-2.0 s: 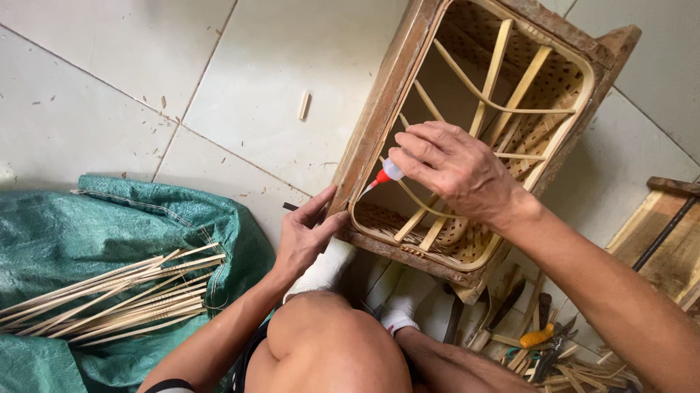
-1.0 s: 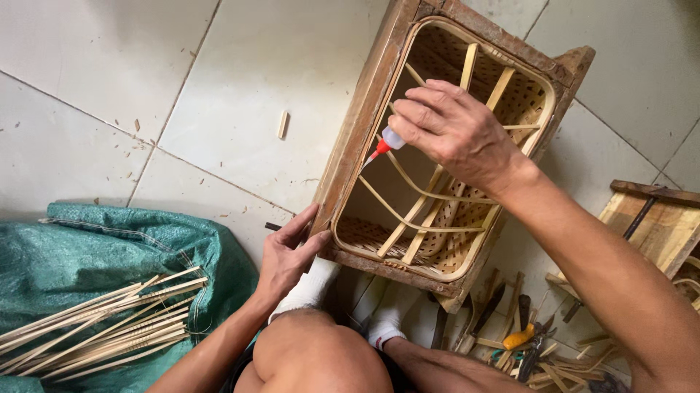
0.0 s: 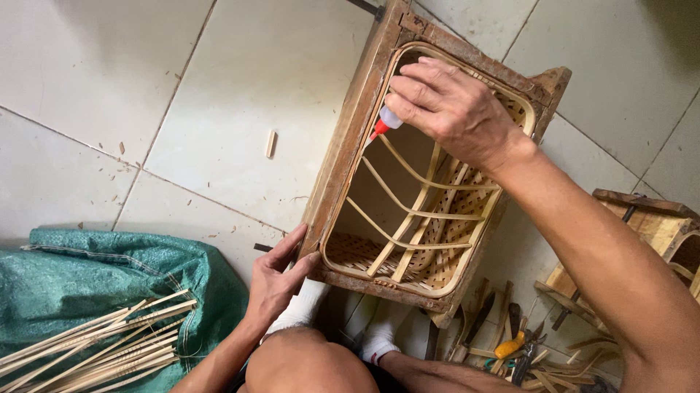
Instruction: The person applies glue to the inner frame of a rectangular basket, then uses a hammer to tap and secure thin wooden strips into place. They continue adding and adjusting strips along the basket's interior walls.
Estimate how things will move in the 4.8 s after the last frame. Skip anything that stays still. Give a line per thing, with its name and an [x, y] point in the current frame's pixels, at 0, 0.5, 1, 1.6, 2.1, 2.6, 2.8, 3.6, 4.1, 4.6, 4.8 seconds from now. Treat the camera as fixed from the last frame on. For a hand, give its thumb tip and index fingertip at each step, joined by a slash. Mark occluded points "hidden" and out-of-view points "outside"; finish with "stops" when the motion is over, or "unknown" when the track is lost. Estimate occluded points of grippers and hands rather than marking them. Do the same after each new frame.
woven basket in wooden clamp frame: [429, 169] [424, 172] [417, 177] [414, 177] [424, 173] [427, 168] [427, 168] [429, 181] [424, 172] [427, 177] [425, 178]
small glue bottle with red nozzle: [389, 118] [389, 102] [404, 67] [427, 19] [416, 155] [358, 216] [355, 210] [525, 141] [517, 91] [555, 99] [553, 107]
left hand: [315, 258]/[305, 227] [311, 257]/[301, 225] [309, 259]/[300, 228] [308, 259]/[299, 228] [306, 268]/[299, 233] [310, 264]/[300, 230] [310, 264]/[300, 230] [348, 87]/[339, 57] [363, 69]/[372, 55] [359, 70]/[366, 57] [359, 71]/[363, 56]
right hand: [403, 106]/[390, 96] [401, 89]/[390, 82] [416, 53]/[405, 45] [441, 3]/outside [418, 146]/[418, 135] [370, 208]/[357, 196] [364, 208]/[352, 195] [506, 156]/[533, 131] [507, 109]/[528, 79] [546, 116]/[566, 89] [543, 116]/[562, 94]

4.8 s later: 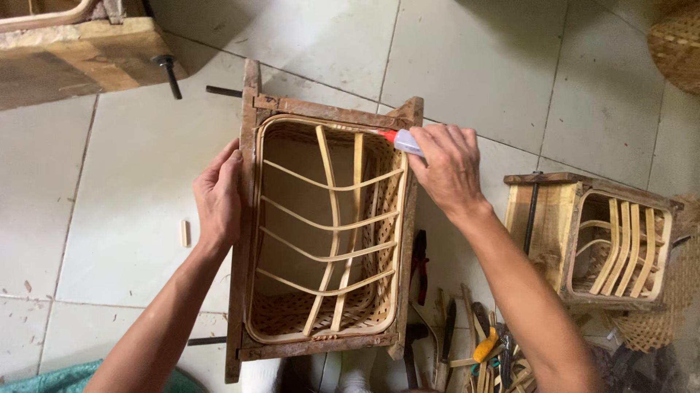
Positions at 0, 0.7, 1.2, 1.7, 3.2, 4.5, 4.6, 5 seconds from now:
woven basket in wooden clamp frame: [326, 229] [312, 230] [302, 213] [312, 191] [291, 254] [300, 255] stops
small glue bottle with red nozzle: [407, 142] [456, 219] [452, 226] stops
dark hammer: [410, 360] [410, 360] [410, 360] [410, 360] [305, 194] [294, 205] [295, 209] [310, 220]
left hand: [235, 156]/[240, 140] [350, 144]/[345, 118] [365, 126]/[331, 104] [331, 92]/[303, 76] [208, 208]/[186, 199] [209, 211]/[183, 198] [208, 211]/[181, 200] [206, 213]/[180, 204]
right hand: [407, 148]/[411, 128] [444, 216]/[455, 215] [446, 299]/[442, 284] [424, 296]/[437, 282] [321, 222]/[314, 203] [304, 218]/[302, 192] [304, 221]/[302, 214] [319, 231]/[316, 210]

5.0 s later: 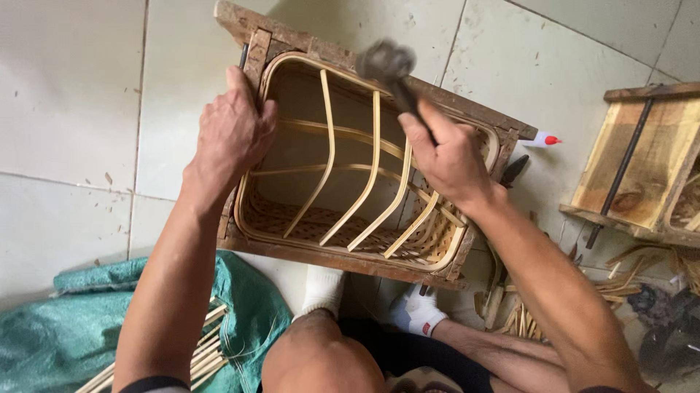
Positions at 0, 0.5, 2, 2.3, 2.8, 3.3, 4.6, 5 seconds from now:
woven basket in wooden clamp frame: [364, 162] [358, 165] [358, 170] [358, 170] [339, 174] [311, 178] [360, 169] [359, 170]
small glue bottle with red nozzle: [541, 140] [541, 140] [541, 140] [541, 140] [541, 140] [541, 140] [387, 103] [381, 100]
dark hammer: [405, 98] [438, 116] [433, 95] [605, 184] [479, 274] [510, 267] stops
left hand: [268, 101]/[240, 89] [270, 102]/[240, 93] [291, 2]/[284, 40] [282, 30]/[279, 37] [202, 194]/[197, 177] [202, 213]/[188, 205] [261, 209]/[212, 173] [260, 208]/[213, 173]
right hand: [410, 117]/[404, 94] [426, 127]/[418, 114] [412, 116]/[402, 98] [558, 204]/[555, 188] [448, 284]/[459, 274] [520, 151]/[555, 142] [386, 124]/[393, 88] [383, 116]/[387, 85]

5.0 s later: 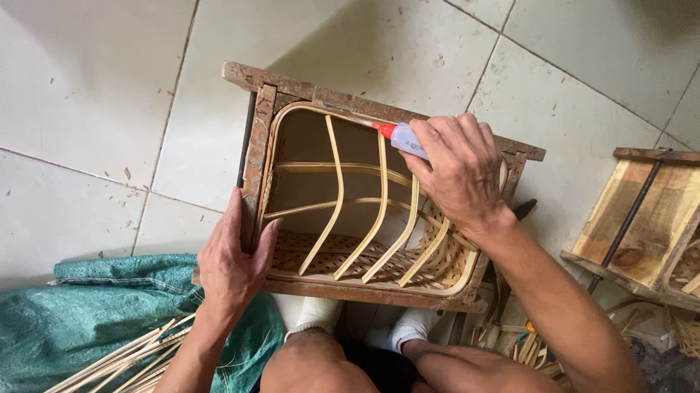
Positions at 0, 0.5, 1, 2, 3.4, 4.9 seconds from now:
woven basket in wooden clamp frame: [372, 196] [370, 199] [364, 201] [345, 209] [326, 199] [338, 206]
small glue bottle with red nozzle: [407, 139] [445, 153] [450, 157] [528, 188] [473, 300] [572, 212]
left hand: [274, 226]/[233, 187] [272, 228]/[232, 192] [270, 230]/[231, 192] [259, 237]/[221, 200] [243, 248]/[218, 236] [203, 71]/[209, 101]
right hand: [405, 152]/[414, 125] [437, 162]/[451, 137] [446, 167]/[460, 147] [523, 192]/[539, 178] [474, 303]/[470, 302] [550, 212]/[562, 213]

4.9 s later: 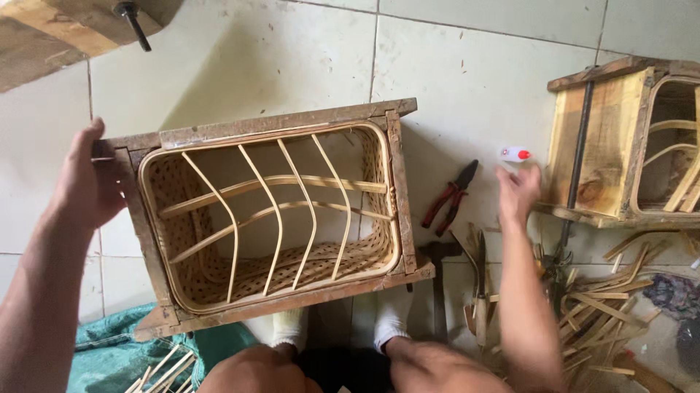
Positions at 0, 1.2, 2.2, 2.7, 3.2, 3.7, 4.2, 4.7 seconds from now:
woven basket in wooden clamp frame: [273, 216] [371, 93] [302, 112] [316, 117] [315, 124] [312, 123] [314, 126] [313, 153]
knife with black blade and long wooden handle: [481, 289] [481, 289] [481, 289] [512, 289] [493, 281] [480, 292] [532, 223] [494, 42]
left hand: [92, 129]/[108, 154] outside [226, 105]/[203, 62] [369, 235]/[358, 215] [381, 249]/[388, 215] [371, 249]/[388, 215] [364, 258]/[382, 230] [316, 67]/[338, 26]
right hand: [500, 162]/[516, 161] [465, 249]/[481, 247] [484, 271]/[489, 276] [503, 281]/[505, 271] [467, 269]/[429, 231] [462, 281]/[431, 244] [513, 220]/[498, 191] [440, 38]/[434, 41]

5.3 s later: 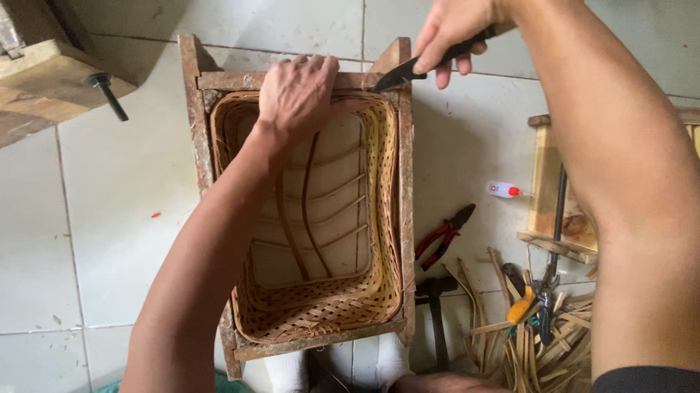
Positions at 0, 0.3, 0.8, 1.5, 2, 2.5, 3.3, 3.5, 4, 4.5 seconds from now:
woven basket in wooden clamp frame: [306, 213] [313, 210] [322, 202] [322, 201] [308, 203] [307, 202] [301, 208] [300, 206] [298, 204] [311, 195]
knife with black blade and long wooden handle: [470, 42] [502, 57] [328, 31] outside [241, 1] outside [169, 24] [179, 34] [157, 31] [239, 191]
left hand: [362, 106]/[319, 73] [341, 99]/[327, 53] [252, 156]/[181, 124] [245, 168]/[196, 118] [250, 155]/[174, 126] [246, 158]/[184, 118] [241, 152]/[181, 122] [234, 153]/[173, 120] [223, 171]/[169, 116] [240, 180]/[206, 146]
right hand: [425, 71]/[422, 73] [428, 75]/[427, 77] [271, 62]/[262, 64] [286, 44]/[287, 46] [235, 59]/[245, 59] [229, 45]/[229, 52] [177, 47]/[179, 40] [203, 43]/[209, 43] [189, 49]/[200, 49] [300, 88]/[322, 80]

